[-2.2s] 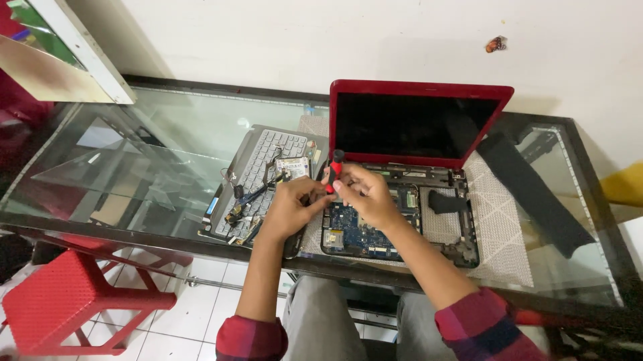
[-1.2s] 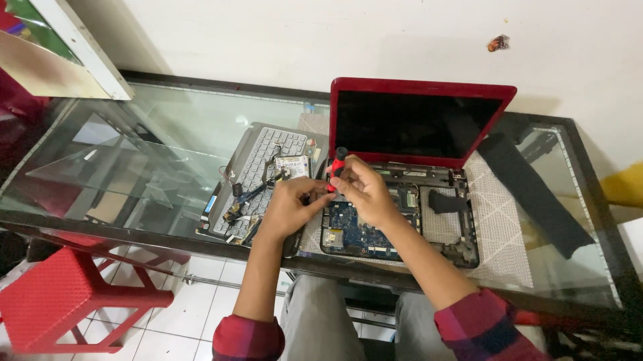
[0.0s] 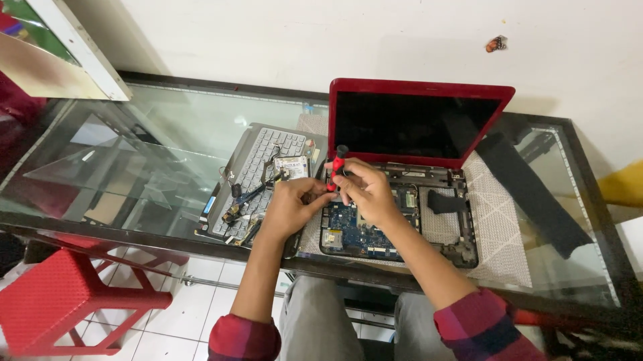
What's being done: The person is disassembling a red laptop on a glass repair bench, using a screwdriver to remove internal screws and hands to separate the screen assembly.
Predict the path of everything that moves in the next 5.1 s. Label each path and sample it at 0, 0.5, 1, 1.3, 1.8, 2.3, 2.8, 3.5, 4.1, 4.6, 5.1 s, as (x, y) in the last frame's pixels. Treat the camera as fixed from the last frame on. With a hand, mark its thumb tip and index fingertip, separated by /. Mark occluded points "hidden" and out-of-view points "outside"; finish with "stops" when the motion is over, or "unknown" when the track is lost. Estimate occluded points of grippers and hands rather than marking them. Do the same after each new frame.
red and black screwdriver: (335, 174) (337, 173) (338, 175) (335, 174) (335, 171) (336, 173) (333, 171) (347, 163) (368, 159) (366, 160) (411, 160)
left hand: (332, 198)/(329, 193) (332, 199)/(326, 193) (333, 201)/(330, 190) (333, 194)/(335, 188) (331, 195)/(330, 190) (335, 198)/(329, 192) (331, 197)/(329, 188) (328, 187)/(331, 184) (324, 185)/(328, 181) (335, 205)/(337, 200) (338, 195)/(336, 193)
right hand: (335, 177)/(329, 170) (328, 186)/(336, 170) (327, 183)/(331, 172) (328, 181)/(326, 172) (329, 182)/(336, 169) (330, 179)/(338, 168) (336, 175)/(325, 163) (345, 166)/(354, 144) (369, 150)/(378, 149) (360, 158)/(371, 147) (420, 151)/(410, 140)

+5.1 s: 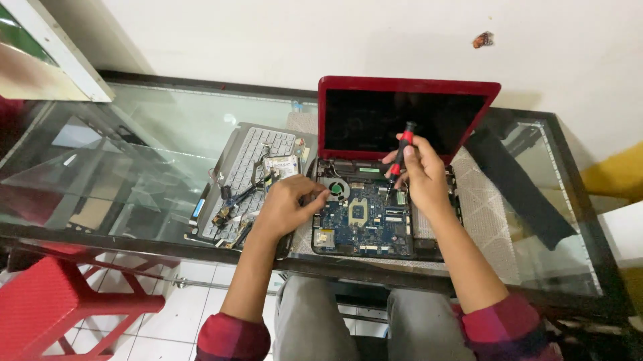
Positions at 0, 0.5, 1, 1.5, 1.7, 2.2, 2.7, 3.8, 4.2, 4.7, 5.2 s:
red and black screwdriver: (401, 156) (423, 156) (420, 158) (416, 159) (414, 159) (413, 159) (414, 158) (421, 152) (442, 150) stops
left hand: (329, 194)/(327, 192) (374, 210)/(375, 194) (393, 267)/(395, 215) (399, 259)/(400, 227) (395, 258)/(402, 229) (407, 256)/(413, 244) (424, 250)/(421, 243) (349, 184)/(357, 179) (339, 181)/(351, 183) (334, 181)/(348, 183) (334, 180)/(346, 182)
right hand: (409, 148)/(399, 137) (434, 147)/(425, 137) (425, 150)/(419, 143) (418, 151)/(412, 144) (417, 150)/(412, 144) (416, 150)/(409, 145) (417, 150)/(411, 142) (425, 148)/(427, 135) (450, 143)/(460, 132) (444, 143)/(451, 132) (446, 143)/(453, 132)

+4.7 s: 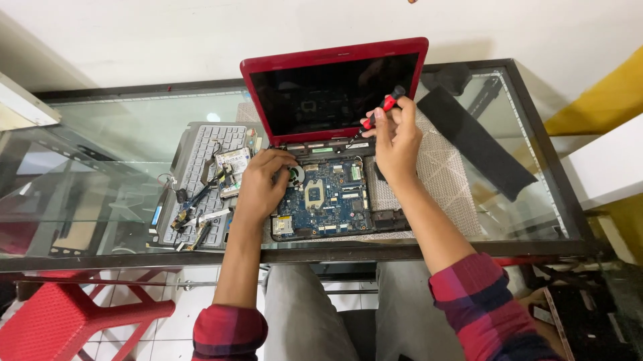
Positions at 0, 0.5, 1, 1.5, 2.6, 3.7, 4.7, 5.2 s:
red and black screwdriver: (377, 116) (370, 117) (357, 119) (379, 111) (350, 116) (335, 100) (370, 96) (345, 138)
left hand: (284, 168)/(297, 168) (283, 166)/(295, 167) (283, 167)/(296, 167) (288, 166)/(300, 150) (314, 142)/(288, 92) (313, 151)/(321, 131) (311, 150)/(321, 133) (289, 138)/(298, 126)
right hand: (382, 111)/(388, 99) (383, 111)/(388, 98) (371, 116)/(373, 104) (387, 110)/(399, 103) (356, 126)/(356, 117) (351, 125)/(345, 97) (381, 118)/(377, 102) (352, 144)/(349, 136)

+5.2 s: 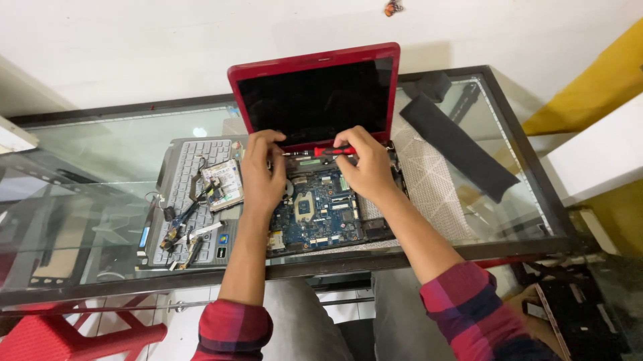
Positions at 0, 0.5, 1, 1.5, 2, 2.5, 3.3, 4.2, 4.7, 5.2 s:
red and black screwdriver: (331, 151) (339, 151) (426, 174) (423, 179) stops
small black cloth: (369, 182) (369, 182) (369, 182) (363, 183) (355, 186) (364, 70) (265, 86) (365, 66) (318, 75) (296, 89)
left hand: (276, 152)/(284, 140) (278, 153)/(292, 162) (287, 155)/(300, 159) (267, 146)/(269, 138) (263, 149)/(243, 131) (265, 150)/(247, 131) (269, 141)/(250, 131) (271, 144)/(251, 130) (278, 147)/(241, 122) (282, 149)/(241, 122)
right hand: (339, 155)/(336, 147) (350, 158)/(344, 144) (430, 184)/(438, 177) (379, 187)/(377, 183) (368, 185)/(369, 188) (373, 73)/(371, 74) (284, 92)/(279, 97) (376, 72)/(373, 74) (335, 83)/(330, 84) (310, 96)/(308, 97)

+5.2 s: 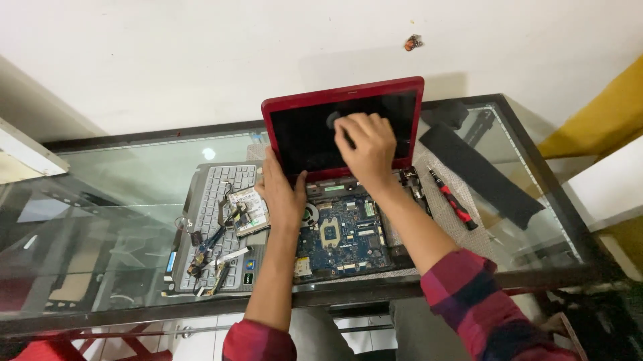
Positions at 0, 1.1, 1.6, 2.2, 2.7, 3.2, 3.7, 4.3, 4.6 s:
small black cloth: (335, 120) (305, 157) (302, 163) (286, 130) (279, 149) (288, 172) (313, 107) (405, 137) (387, 155)
right hand: (338, 124)/(336, 125) (310, 161)/(309, 162) (314, 167)/(303, 163) (287, 134)/(288, 135) (281, 141)/(287, 148) (287, 170)/(294, 174) (317, 106)/(320, 109) (407, 136)/(410, 135) (389, 156)/(390, 155)

